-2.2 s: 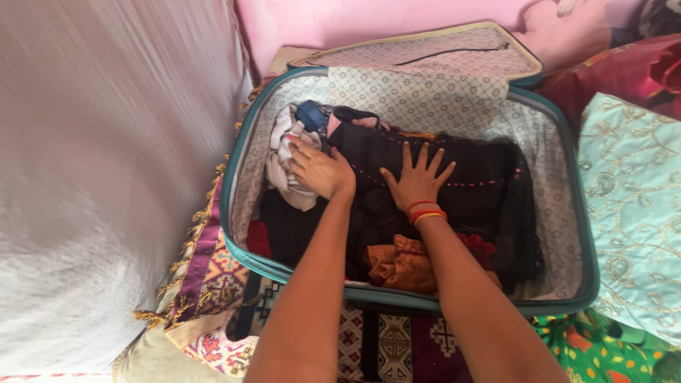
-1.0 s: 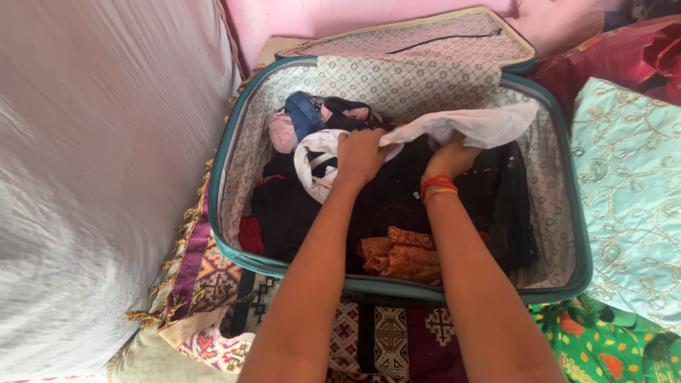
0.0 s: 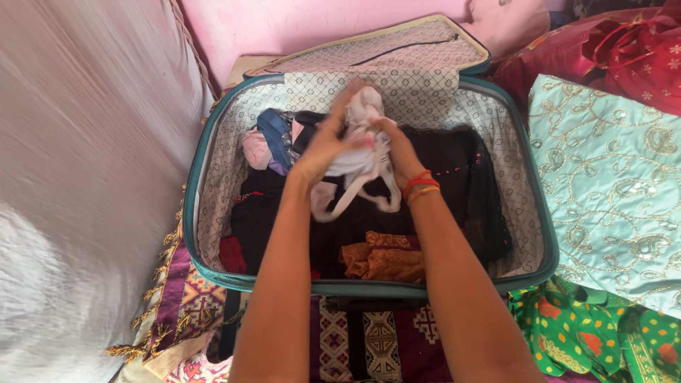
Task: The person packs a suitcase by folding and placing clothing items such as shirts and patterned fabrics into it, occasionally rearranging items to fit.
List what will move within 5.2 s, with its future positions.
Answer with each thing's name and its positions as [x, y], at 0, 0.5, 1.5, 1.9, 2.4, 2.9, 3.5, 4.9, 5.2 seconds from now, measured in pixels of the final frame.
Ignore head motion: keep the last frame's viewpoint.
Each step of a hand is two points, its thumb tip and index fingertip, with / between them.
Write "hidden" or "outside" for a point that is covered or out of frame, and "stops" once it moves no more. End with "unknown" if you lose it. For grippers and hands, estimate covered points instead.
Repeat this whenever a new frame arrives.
white bra: [360, 144] [364, 154] [400, 123] [382, 116] [355, 143] [370, 127] [401, 106] outside outside
left hand: [372, 145]/[354, 85] [368, 157]/[358, 143] [396, 180]/[394, 168] [355, 136]/[349, 121] [337, 132]/[348, 110] [373, 127]/[365, 114] [384, 83]/[386, 78] outside outside
right hand: [373, 125]/[360, 130] [401, 109]/[384, 141] [402, 115]/[407, 104] [384, 131]/[419, 107] [358, 146]/[356, 127] [389, 136]/[383, 110] [425, 87]/[431, 80] outside outside

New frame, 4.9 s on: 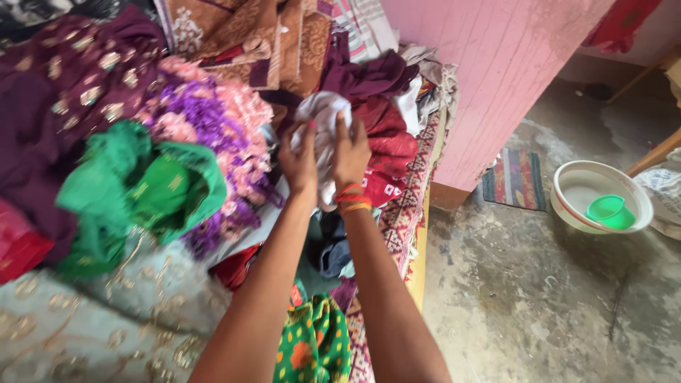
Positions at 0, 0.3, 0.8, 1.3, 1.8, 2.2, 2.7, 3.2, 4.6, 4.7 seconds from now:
white bra: [323, 128] [313, 137] [322, 146] [318, 124] [318, 124] [318, 124] hidden hidden hidden hidden
left hand: [310, 126]/[304, 123] [303, 145]/[301, 127] [321, 167]/[313, 146] [312, 144]/[318, 119] [138, 119]/[108, 52] outside outside outside outside outside
right hand: [342, 115]/[349, 114] [319, 139]/[330, 124] [324, 161]/[339, 141] [327, 126]/[343, 102] [161, 88]/[194, 39] outside outside outside outside outside

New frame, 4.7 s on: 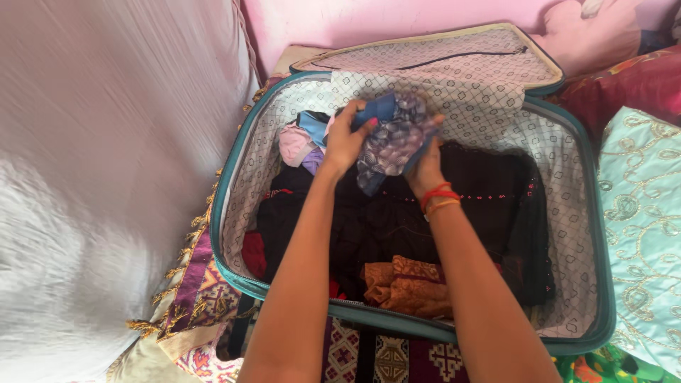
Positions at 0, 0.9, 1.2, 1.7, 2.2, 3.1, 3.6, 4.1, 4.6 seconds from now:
blue patterned underwear: [392, 136] [409, 148] [374, 143] [389, 136] [377, 150] [414, 153] [417, 160] [418, 155] [413, 159]
left hand: [376, 122]/[369, 108] [371, 164]/[375, 133] [377, 132]/[364, 121] [382, 130]/[372, 113] [366, 126]/[383, 122] [423, 143]/[414, 94] [416, 149]/[419, 146] [410, 153]/[404, 154] [393, 151]/[413, 134]
right hand: [408, 132]/[402, 134] [488, 106]/[465, 111] [399, 139]/[423, 108] [414, 130]/[417, 120] [389, 154]/[394, 170] [428, 133]/[422, 134] [427, 131]/[435, 113] [421, 148]/[425, 132] [439, 129]/[423, 143]

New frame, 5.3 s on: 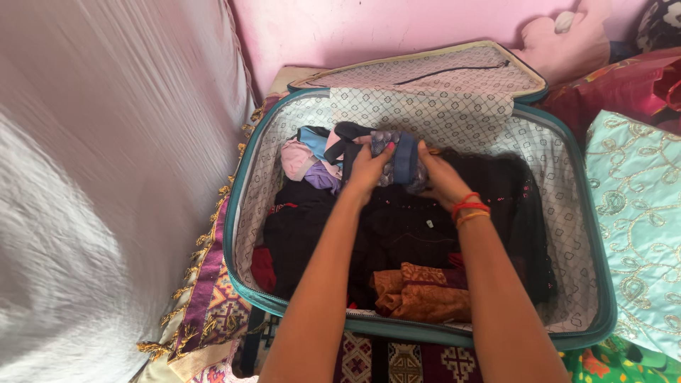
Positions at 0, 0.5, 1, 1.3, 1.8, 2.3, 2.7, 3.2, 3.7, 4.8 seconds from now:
blue patterned underwear: [398, 159] [395, 168] [636, 129] outside outside hidden hidden hidden hidden hidden
left hand: [394, 141]/[390, 139] [375, 144]/[369, 158] [630, 90]/[596, 110] outside outside outside outside outside outside [385, 155]/[360, 132]
right hand: [419, 146]/[416, 149] [416, 140]/[411, 160] outside/[675, 126] outside outside outside outside outside outside [385, 151]/[400, 127]

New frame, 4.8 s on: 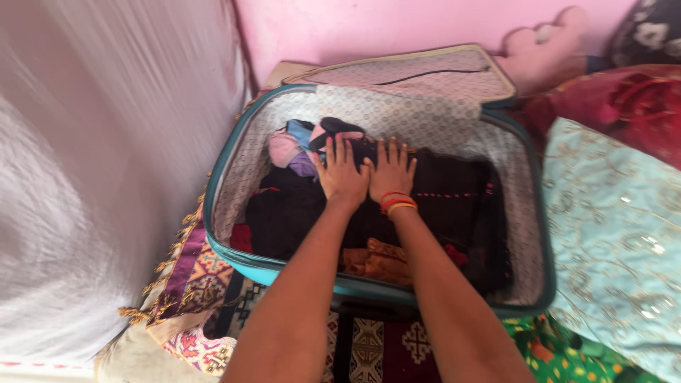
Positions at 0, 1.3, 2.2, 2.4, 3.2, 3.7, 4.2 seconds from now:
pink and black bra: [334, 133] [359, 127] [362, 151] [362, 154] [394, 162] [382, 150] [398, 124]
left hand: [365, 162]/[344, 139] [340, 109]/[342, 114] [352, 125]/[337, 128] [323, 146]/[322, 122] [356, 149]/[358, 147] [341, 123]/[328, 117] [334, 101]/[342, 76]
right hand: [366, 159]/[383, 137] [357, 174]/[370, 183] [397, 135]/[404, 117] [408, 160]/[408, 147] [429, 136]/[436, 105] [438, 139]/[450, 127] [474, 121]/[468, 126]

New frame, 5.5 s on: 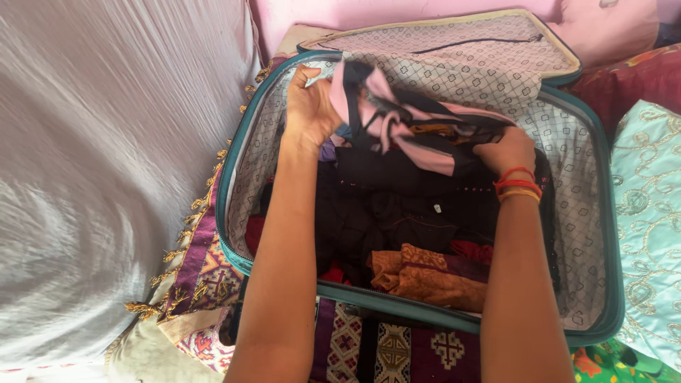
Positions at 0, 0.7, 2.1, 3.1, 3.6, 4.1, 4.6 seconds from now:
pink and black bra: [410, 126] [414, 128] [420, 140] [438, 142] [437, 122] [429, 111] [426, 122]
left hand: [317, 72]/[350, 71] [333, 91]/[340, 94] [363, 99]/[355, 101] [356, 80]/[353, 97] [386, 84]/[385, 99] [404, 72]/[424, 81] [423, 151]/[407, 154]
right hand: [477, 150]/[494, 146] [496, 137]/[504, 126] [492, 133]/[507, 116] [568, 86]/[557, 87] [503, 87]/[531, 99] [438, 114]/[448, 81] [464, 111]/[484, 94]

